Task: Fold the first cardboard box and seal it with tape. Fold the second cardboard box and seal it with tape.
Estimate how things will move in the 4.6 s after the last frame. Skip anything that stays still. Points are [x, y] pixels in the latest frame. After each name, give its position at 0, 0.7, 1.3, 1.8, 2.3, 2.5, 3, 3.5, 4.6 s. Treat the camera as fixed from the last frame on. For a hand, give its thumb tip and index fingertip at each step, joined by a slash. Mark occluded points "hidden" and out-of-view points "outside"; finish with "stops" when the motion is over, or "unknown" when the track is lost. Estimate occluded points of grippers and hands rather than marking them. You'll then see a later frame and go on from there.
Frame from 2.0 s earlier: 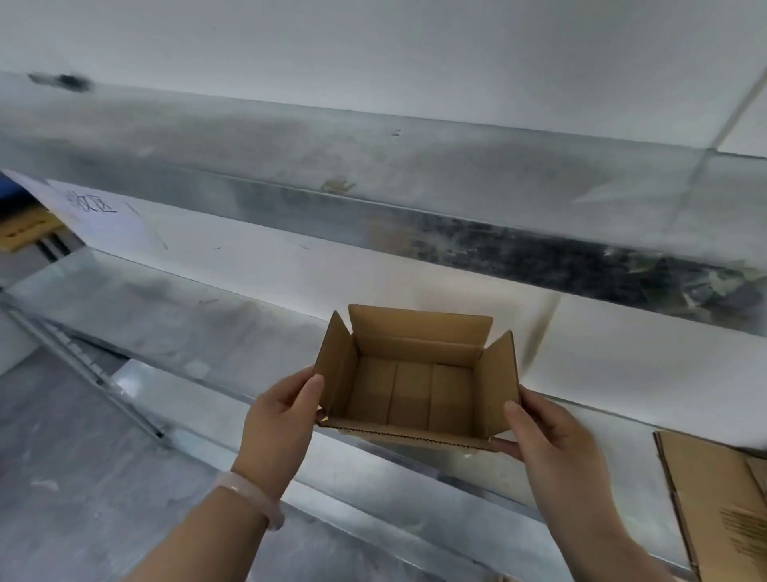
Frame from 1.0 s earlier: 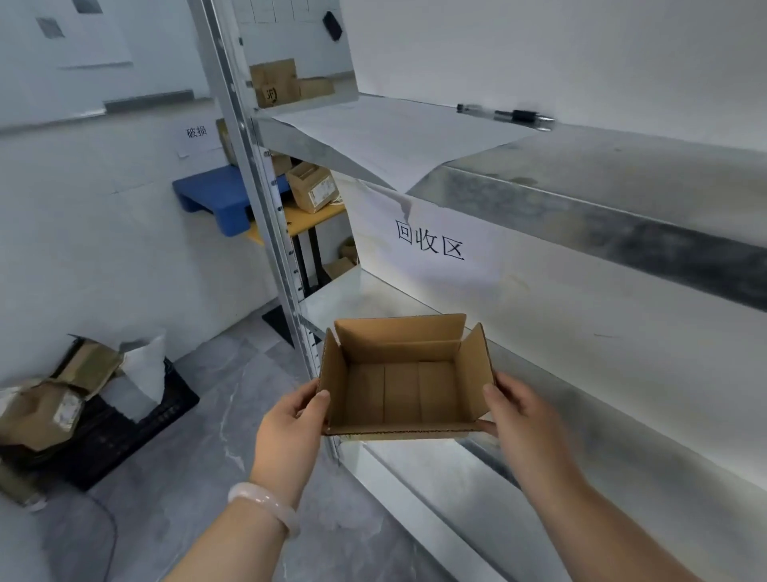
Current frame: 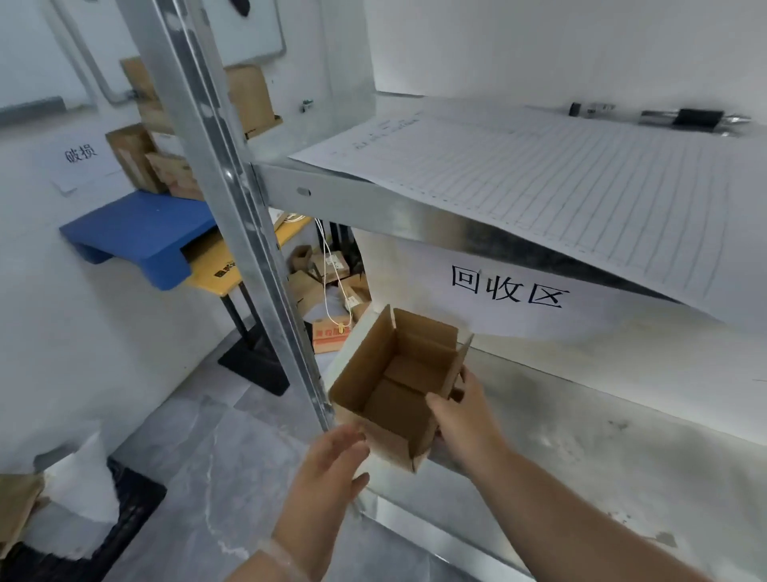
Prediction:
left hand: [365, 435]/[363, 424] [639, 503]/[659, 438] unknown
right hand: [425, 392]/[445, 363] [719, 548]/outside unknown

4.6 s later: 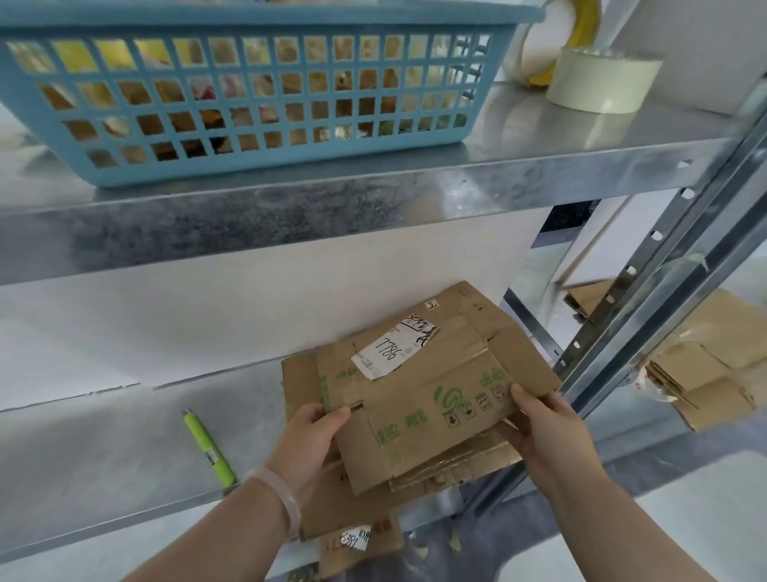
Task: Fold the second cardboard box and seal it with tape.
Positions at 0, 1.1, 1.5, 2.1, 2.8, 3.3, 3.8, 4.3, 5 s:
cardboard box with white 7786 label: [429, 384] outside outside outside outside outside outside outside outside
left hand: [348, 407]/[347, 406] outside outside outside outside outside outside outside outside
right hand: [511, 389]/[510, 377] outside/[111, 341] outside/[18, 406] outside outside outside outside/[25, 401] [6, 456]/[34, 388] outside/[29, 395]

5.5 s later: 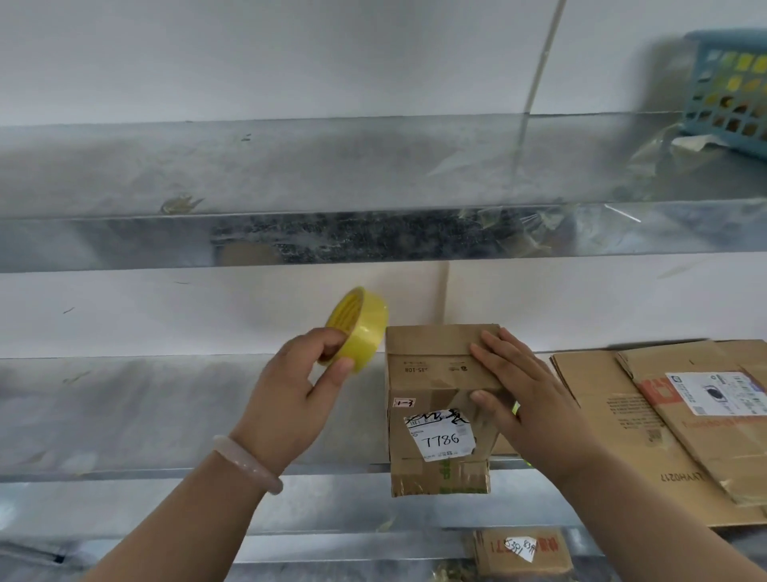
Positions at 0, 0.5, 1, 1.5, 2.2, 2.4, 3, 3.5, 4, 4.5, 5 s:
yellow tape roll: [356, 329] [471, 329] [472, 333] [470, 324] [457, 321] [460, 324] [464, 335] [473, 338] [473, 330] [465, 331] [492, 331]
left hand: [347, 358]/[349, 347] [444, 304]/[462, 312] [457, 307]/[468, 317] [459, 294]/[468, 298] [480, 294]/[477, 285] [471, 275]/[472, 273] [474, 296]/[478, 291] [485, 301]/[488, 298] [448, 301]/[458, 294] [469, 313]/[452, 307] [500, 327]/[469, 313]
right hand: [476, 390]/[473, 342] [490, 344]/[466, 336] [488, 329]/[477, 331] [489, 325]/[487, 339] [476, 331]/[484, 348] [480, 329]/[483, 342] [499, 325]/[493, 330] [533, 296]/[529, 302] [492, 323]/[495, 323] [509, 321]/[514, 323] [556, 328]/[557, 329]

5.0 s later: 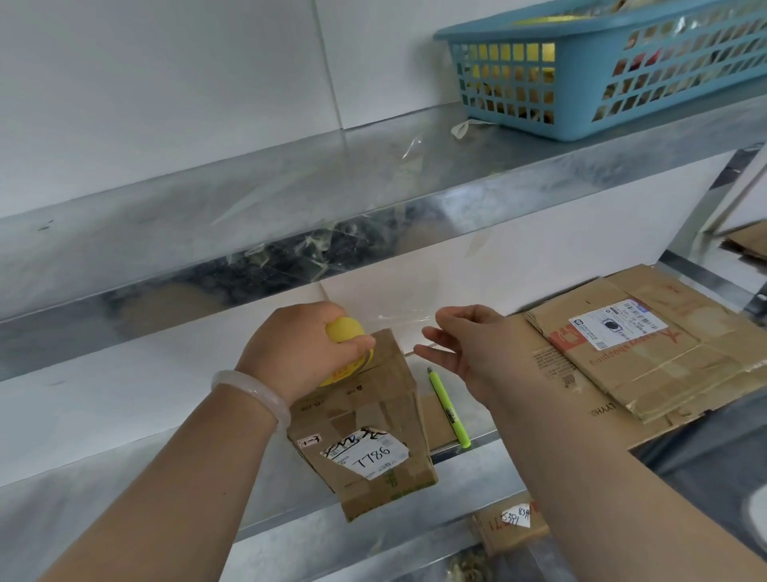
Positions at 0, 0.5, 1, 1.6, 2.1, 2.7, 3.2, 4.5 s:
cardboard box with white 7786 label: [363, 426] [363, 426] [363, 426] [368, 422] [367, 428] [357, 429] [354, 424] [345, 426]
yellow tape roll: [339, 350] [349, 351] [354, 351] [352, 350] [352, 349] [330, 350] [278, 363] [247, 423]
left hand: [373, 335]/[348, 329] [384, 342]/[363, 331] [389, 344]/[366, 333] [388, 342]/[362, 334] [389, 341]/[359, 340] [349, 333]/[352, 326] [309, 347]/[306, 329] [285, 393]/[286, 353]
right hand: [435, 317]/[438, 317] [410, 365]/[416, 373] [394, 371]/[406, 393] [414, 357]/[403, 334] [365, 371]/[381, 308] [376, 377]/[369, 341] [378, 376]/[367, 341] [366, 367]/[351, 349]

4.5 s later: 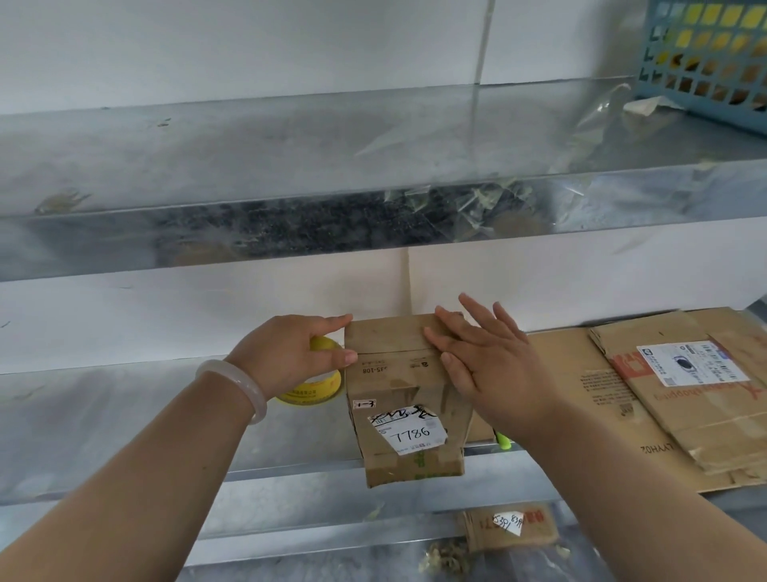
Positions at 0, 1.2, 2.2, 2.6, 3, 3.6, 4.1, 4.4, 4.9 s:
yellow tape roll: [308, 371] [304, 379] [315, 399] [318, 395] [332, 389] [323, 402] [315, 402] [312, 399] [317, 391]
green utility knife: [503, 439] hidden hidden hidden hidden [499, 381] [364, 410] [322, 387] [331, 366]
left hand: [354, 351]/[353, 311] [327, 359]/[334, 325] [331, 380]/[334, 351] [330, 381]/[338, 353] [341, 375]/[348, 375] [328, 377]/[339, 375] [335, 373]/[338, 372] [334, 375]/[336, 370] [339, 364]/[339, 362]
right hand: [444, 345]/[424, 323] [381, 388]/[376, 335] [383, 388]/[384, 340] [387, 386]/[387, 339] [423, 370]/[408, 324] [507, 400]/[503, 388] [363, 449]/[351, 392] [341, 427]/[328, 370] [352, 409]/[340, 344]

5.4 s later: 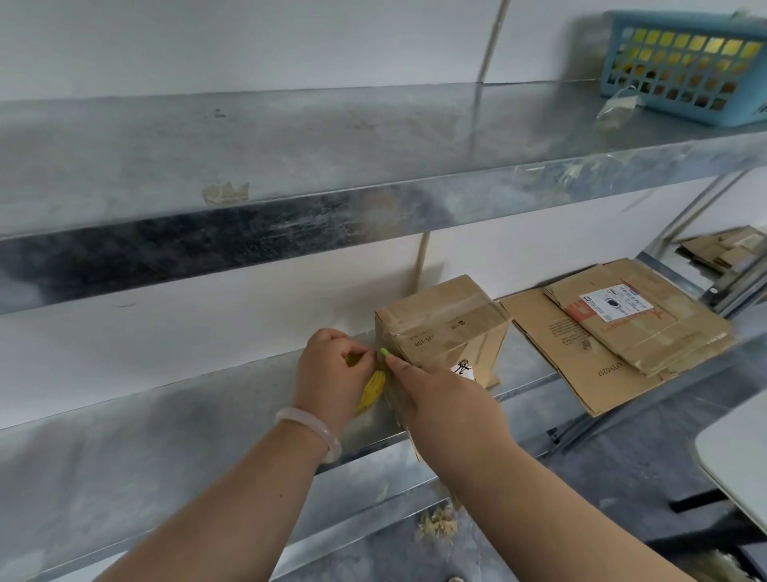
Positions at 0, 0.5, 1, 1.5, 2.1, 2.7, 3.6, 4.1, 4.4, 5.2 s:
cardboard box with white 7786 label: [441, 352] [441, 352] [441, 352] [441, 352] [441, 352] [456, 359] [459, 361] [445, 340] stops
yellow tape roll: [366, 384] [374, 386] [342, 379] [314, 412] [323, 419] [323, 419] [323, 419] [323, 419] [323, 419] [382, 337]
green utility knife: [387, 358] [387, 354] [411, 354] [539, 299] [512, 338] stops
left hand: [375, 349]/[371, 353] [381, 352]/[381, 358] [342, 368]/[346, 372] [349, 416]/[343, 425] [425, 331]/[386, 310] [445, 297]/[390, 308] [418, 319]/[417, 311] [462, 333]/[420, 324] [423, 360]/[420, 337] [384, 358]/[374, 353]
right hand: [401, 389]/[383, 336] [417, 400]/[384, 338] [432, 373]/[402, 333] [546, 325]/[547, 307] [521, 286]/[515, 261] [455, 290]/[469, 263] [494, 281]/[468, 297] [492, 336]/[469, 272] [470, 324]/[455, 287] [425, 333]/[402, 303]

